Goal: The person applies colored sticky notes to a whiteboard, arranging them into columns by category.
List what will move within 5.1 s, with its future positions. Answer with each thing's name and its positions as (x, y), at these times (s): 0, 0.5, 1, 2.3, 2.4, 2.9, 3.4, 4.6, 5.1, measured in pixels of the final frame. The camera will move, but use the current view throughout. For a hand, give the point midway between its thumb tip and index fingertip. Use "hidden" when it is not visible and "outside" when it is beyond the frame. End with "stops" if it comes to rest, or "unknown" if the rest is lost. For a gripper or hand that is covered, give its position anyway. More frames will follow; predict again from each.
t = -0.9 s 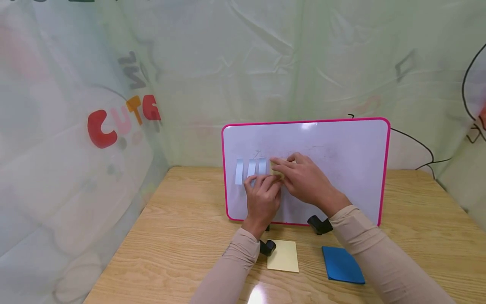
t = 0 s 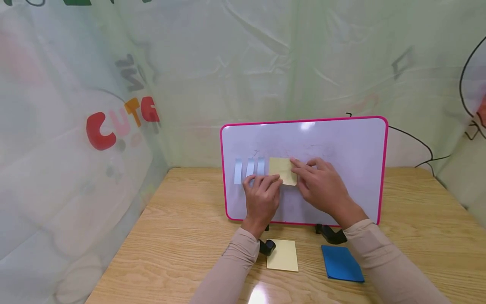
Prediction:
left hand: (292, 181) (292, 181) (293, 194) (288, 250) (288, 251) (289, 259) (289, 257) (286, 250) (287, 246)
right hand: (306, 175) (309, 176) (309, 183) (313, 209) (314, 211) (317, 219) (316, 222) (314, 226) (312, 231)

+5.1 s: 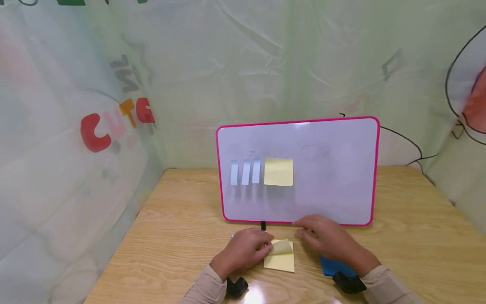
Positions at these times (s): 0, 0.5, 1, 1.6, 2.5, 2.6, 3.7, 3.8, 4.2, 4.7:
yellow square sticky note: (280, 247) (277, 243) (275, 241) (273, 241) (274, 246) (274, 245) (270, 233) (270, 232) (269, 230) (263, 222)
left hand: (284, 245) (280, 239) (278, 236) (278, 237) (277, 248) (277, 245) (273, 225) (272, 224) (270, 222) (264, 218)
right hand: (308, 229) (304, 233) (300, 246) (293, 262) stops

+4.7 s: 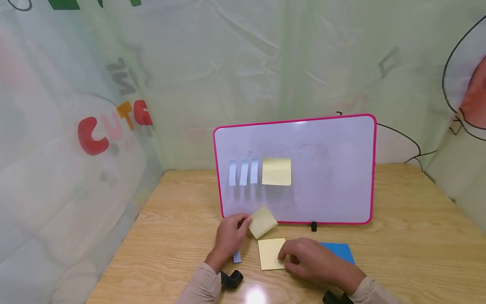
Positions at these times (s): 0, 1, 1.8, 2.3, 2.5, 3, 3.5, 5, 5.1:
yellow square sticky note: (262, 222) (262, 221) (266, 221) (266, 218) (265, 218) (267, 216) (275, 211) (275, 204) (275, 203)
left hand: (263, 218) (264, 220) (263, 219) (264, 219) (265, 219) (268, 218) (275, 213) (281, 205) (281, 205)
right hand: (293, 263) (292, 263) (292, 262) (292, 262) (292, 262) (291, 260) (299, 245) (293, 207) (292, 208)

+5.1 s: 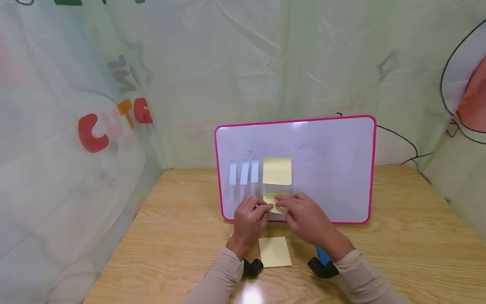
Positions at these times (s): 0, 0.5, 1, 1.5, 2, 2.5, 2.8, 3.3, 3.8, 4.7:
right hand: (293, 207) (291, 203) (291, 202) (292, 203) (297, 202) (300, 203) (303, 203) (299, 205) (293, 204) (281, 200)

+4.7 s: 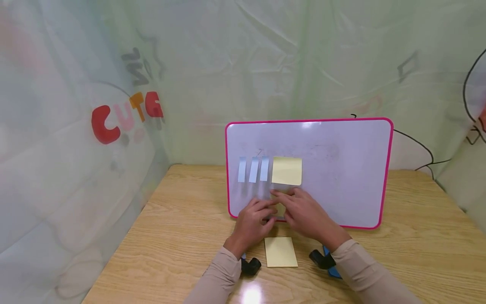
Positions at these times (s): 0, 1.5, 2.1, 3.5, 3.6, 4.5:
right hand: (289, 201) (313, 205) (307, 207) (319, 212) (321, 214) (335, 224)

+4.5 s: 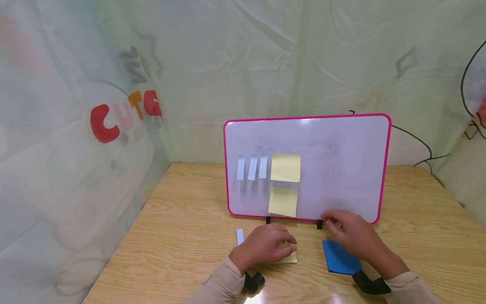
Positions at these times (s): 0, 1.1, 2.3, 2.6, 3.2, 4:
yellow square sticky note: (287, 253) (285, 247) (283, 245) (283, 243) (281, 239) (283, 242)
left hand: (306, 246) (296, 259) (289, 246) (287, 241) (287, 234) (289, 247)
right hand: (334, 221) (327, 230) (312, 240) (311, 242) (303, 250) (303, 253)

